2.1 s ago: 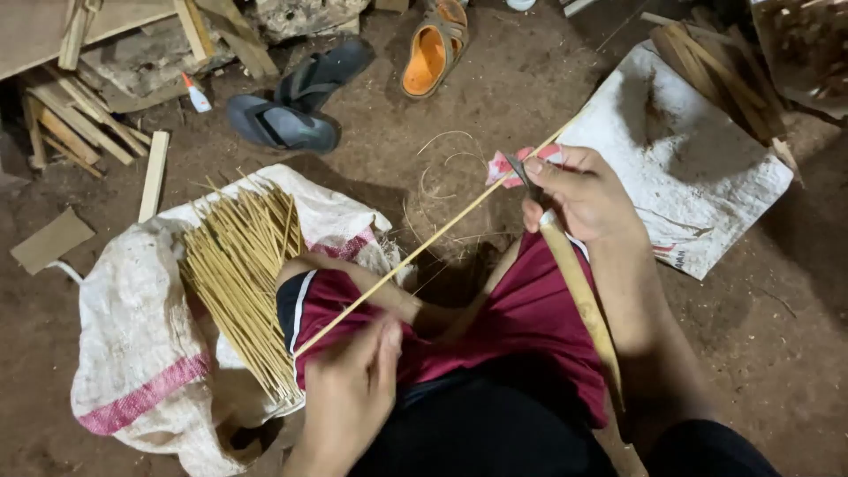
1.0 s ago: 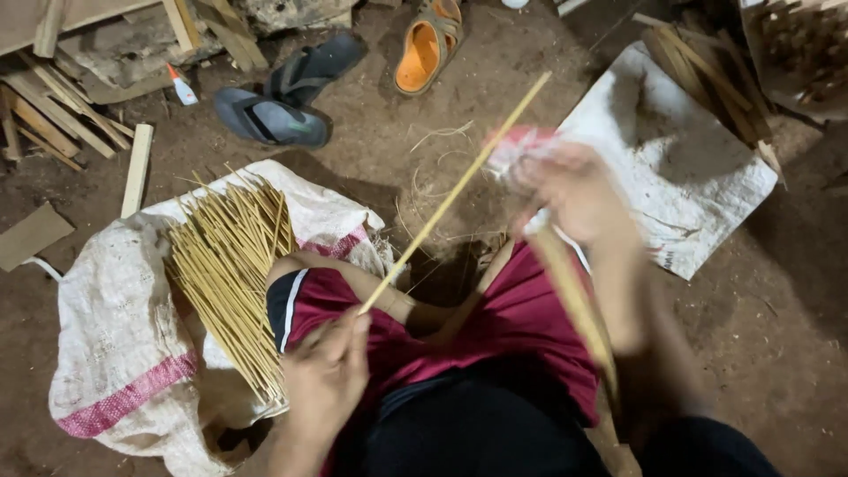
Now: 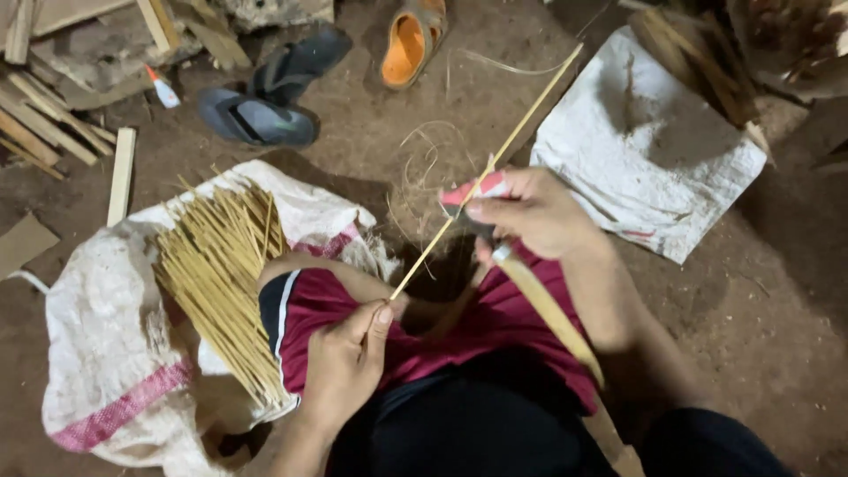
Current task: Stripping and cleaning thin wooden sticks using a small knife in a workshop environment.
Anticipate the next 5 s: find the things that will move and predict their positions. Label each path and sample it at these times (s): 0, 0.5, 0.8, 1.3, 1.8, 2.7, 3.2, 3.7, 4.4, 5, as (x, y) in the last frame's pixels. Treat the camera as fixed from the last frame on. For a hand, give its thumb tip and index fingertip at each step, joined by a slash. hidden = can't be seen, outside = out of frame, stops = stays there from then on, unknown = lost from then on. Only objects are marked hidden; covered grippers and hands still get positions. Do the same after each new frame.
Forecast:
knife with long wooden handle: (533, 291) (573, 268) (567, 278) (564, 282) (559, 285) (567, 284) (617, 230) (513, 330) (657, 205) (464, 296)
thin wooden stick: (484, 176) (461, 218) (444, 229) (188, 272) (427, 244) (462, 192) (451, 199) (523, 153) (419, 214) (408, 183)
left hand: (389, 312)/(400, 298) (371, 324)/(371, 320) (362, 332)/(358, 322) (288, 262)/(281, 249) (386, 303)/(377, 265) (383, 301)/(385, 299) (366, 304)/(363, 297) (414, 277)/(408, 266) (318, 331)/(314, 321) (349, 338)/(363, 328)
right hand: (471, 214)/(450, 200) (518, 164)/(498, 158) (517, 175)/(497, 154) (516, 167)/(512, 168) (515, 184)/(497, 168) (521, 180)/(507, 168) (612, 99)/(596, 93) (445, 264)/(422, 250) (688, 61)/(676, 58) (388, 221)/(398, 220)

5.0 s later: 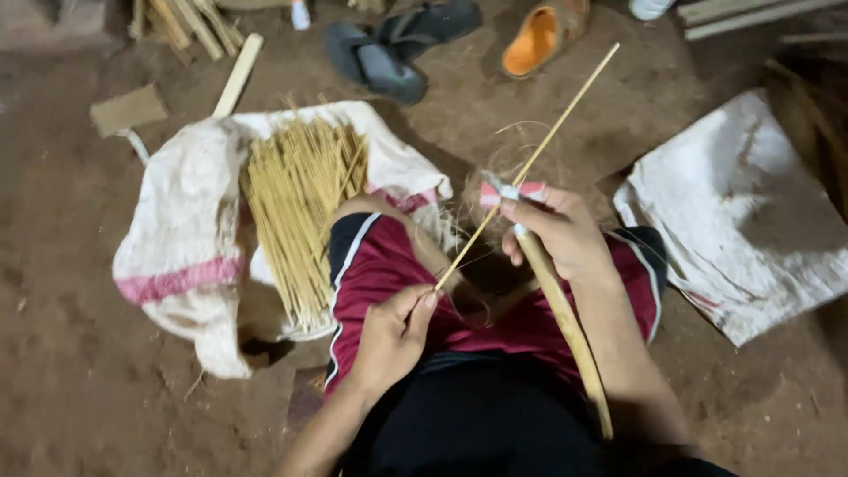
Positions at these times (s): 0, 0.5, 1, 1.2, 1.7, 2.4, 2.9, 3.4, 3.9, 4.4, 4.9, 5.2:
knife with long wooden handle: (556, 298) (395, 286) (337, 292) (340, 294) (325, 301) (420, 239) (510, 260) (527, 285) (549, 325) (671, 279) (678, 288) (580, 338)
thin wooden stick: (525, 172) (254, 237) (179, 272) (169, 278) (186, 278) (197, 285) stops
thin wooden stick: hidden hidden hidden hidden hidden hidden (305, 139) (491, 177) (559, 179) (494, 203) (539, 226) (573, 197)
left hand: (433, 298)/(448, 293) (267, 314)/(275, 308) (228, 322)/(237, 330) (208, 337)/(217, 344) (236, 340)/(240, 347) (316, 231)/(319, 231) (309, 199)/(308, 195) (441, 240)/(444, 231) (468, 253)/(472, 245) (412, 284)/(418, 277) (429, 296)/(438, 285) (468, 282)/(479, 270)
right hand: (507, 201)/(514, 203) (291, 237)/(299, 228) (236, 264)/(259, 257) (246, 271)/(269, 263) (232, 275)/(251, 271) (355, 167)/(367, 174) (469, 176)/(469, 186) (488, 197)/(484, 189) (502, 244)/(497, 227) (680, 147)/(663, 128) (670, 156)/(653, 140) (525, 263)/(501, 240)

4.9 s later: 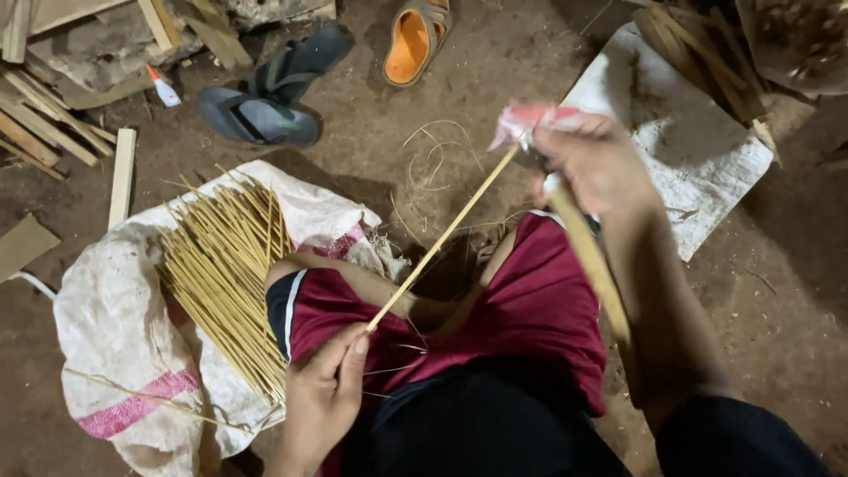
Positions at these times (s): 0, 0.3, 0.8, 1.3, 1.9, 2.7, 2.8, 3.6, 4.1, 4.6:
knife with long wooden handle: (588, 248) (515, 333) (601, 230) (525, 313) (520, 329) (524, 317) (516, 319) (555, 282) (581, 256) (545, 301)
thin wooden stick: (444, 236) (463, 197) (433, 234) (475, 198) (471, 197) (296, 270) (305, 280) (471, 186) (463, 220) (466, 210)
left hand: (365, 343)/(371, 328) (397, 314)/(405, 297) (362, 345)/(377, 332) (403, 305)/(399, 289) (406, 312)/(418, 305) (391, 244)/(386, 233) (418, 237)/(418, 229) (398, 293)/(402, 284) (386, 324)/(394, 315) (401, 320)/(414, 324)
right hand: (536, 128)/(516, 117) (439, 281)/(410, 265) (574, 98)/(549, 81) (458, 256)/(427, 239) (453, 274)/(422, 254) (460, 232)/(444, 216) (455, 226)/(440, 218) (494, 190)/(470, 157) (529, 152)/(501, 140) (477, 231)/(451, 222)

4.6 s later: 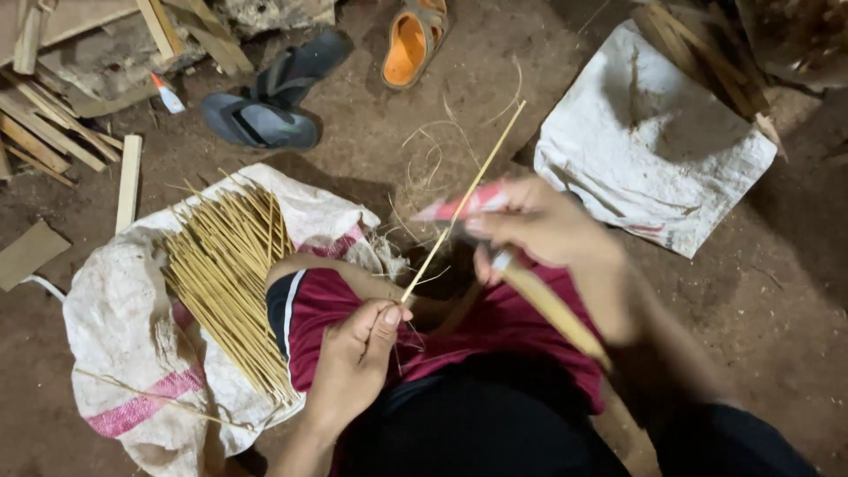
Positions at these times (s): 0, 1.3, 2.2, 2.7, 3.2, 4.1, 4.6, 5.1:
knife with long wooden handle: (539, 295) (542, 288) (534, 280) (524, 301) (508, 315) (565, 256) (508, 319) (548, 278)
thin wooden stick: (461, 205) (452, 224) (374, 254) (474, 182) (462, 188) (451, 206) (211, 308) (368, 249)
left hand: (398, 315)/(411, 319) (387, 330)/(406, 332) (430, 286)/(426, 268) (388, 286)/(389, 278) (386, 291)/(382, 281) (372, 299)/(370, 291) (360, 234)/(355, 229) (403, 279)/(381, 254)
right hand: (472, 226)/(446, 217) (479, 219)/(446, 204) (480, 182)/(463, 177) (455, 223)/(438, 218) (437, 257)/(412, 245) (510, 153)/(490, 144) (430, 218)/(429, 219) (489, 168)/(472, 168)

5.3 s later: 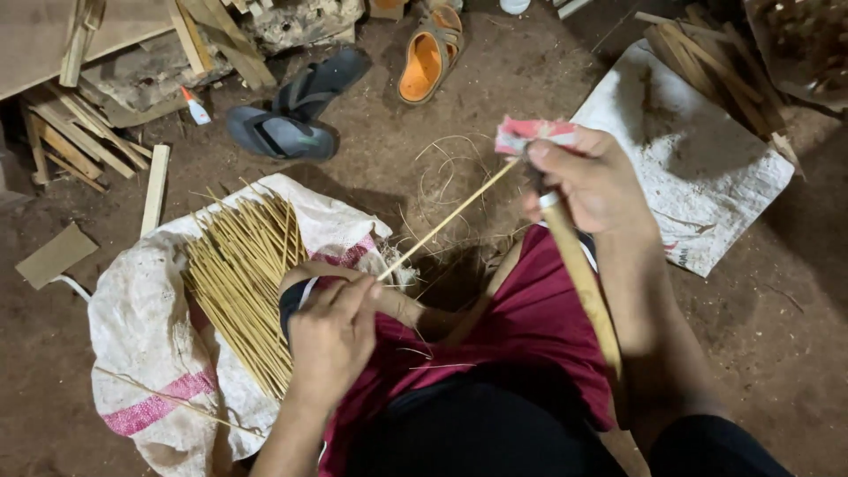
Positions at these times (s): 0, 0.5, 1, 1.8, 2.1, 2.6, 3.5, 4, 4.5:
knife with long wooden handle: (575, 261) (547, 294) (607, 239) (547, 292) (581, 252) (567, 281) (480, 292) (297, 342) (253, 384)
thin wooden stick: (448, 221) (489, 183) (463, 217) (468, 206) (450, 222) (465, 191) (329, 203) (184, 374) (164, 380)
left hand: (368, 285)/(369, 278) (420, 287)/(428, 286) (382, 310)/(390, 299) (389, 295)/(387, 284) (373, 298)/(372, 288) (386, 278)/(382, 267) (303, 323)/(307, 309) (201, 435)/(208, 432) (181, 445)/(184, 446)
right hand: (536, 147)/(515, 131) (483, 213)/(459, 188) (575, 113)/(555, 103) (482, 212)/(457, 193) (535, 154)/(513, 144) (514, 173)/(497, 142) (404, 209)/(397, 193) (175, 322)/(180, 314) (136, 386)/(144, 375)

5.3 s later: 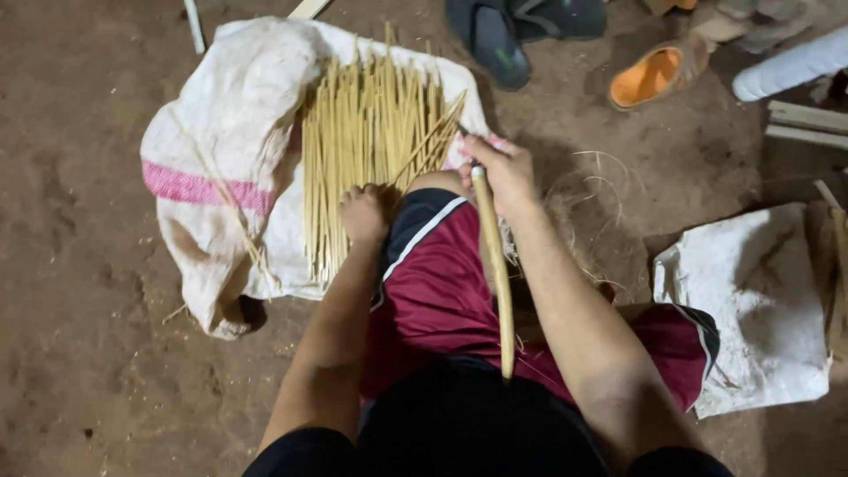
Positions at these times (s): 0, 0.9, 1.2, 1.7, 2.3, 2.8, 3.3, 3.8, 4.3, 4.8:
knife with long wooden handle: (494, 245) (659, 375) (750, 411) outside outside outside (833, 463) outside outside outside
thin wooden stick: hidden (731, 217) (771, 284) (696, 270) (793, 342) (840, 338) (776, 302) outside (789, 331) outside
left hand: (376, 201)/(374, 196) (596, 282)/(596, 271) (619, 333)/(623, 321) (573, 332)/(575, 324) (612, 373)/(614, 365) (656, 378)/(659, 366) (626, 359)/(632, 350) (673, 383)/(680, 357) (587, 358)/(600, 352) (655, 378)/(662, 365)
right hand: (464, 139)/(470, 144) (641, 269)/(637, 254) (752, 298)/(746, 281) outside outside (769, 387)/(753, 342) outside (767, 379)/(748, 341) outside (776, 380)/(758, 343)

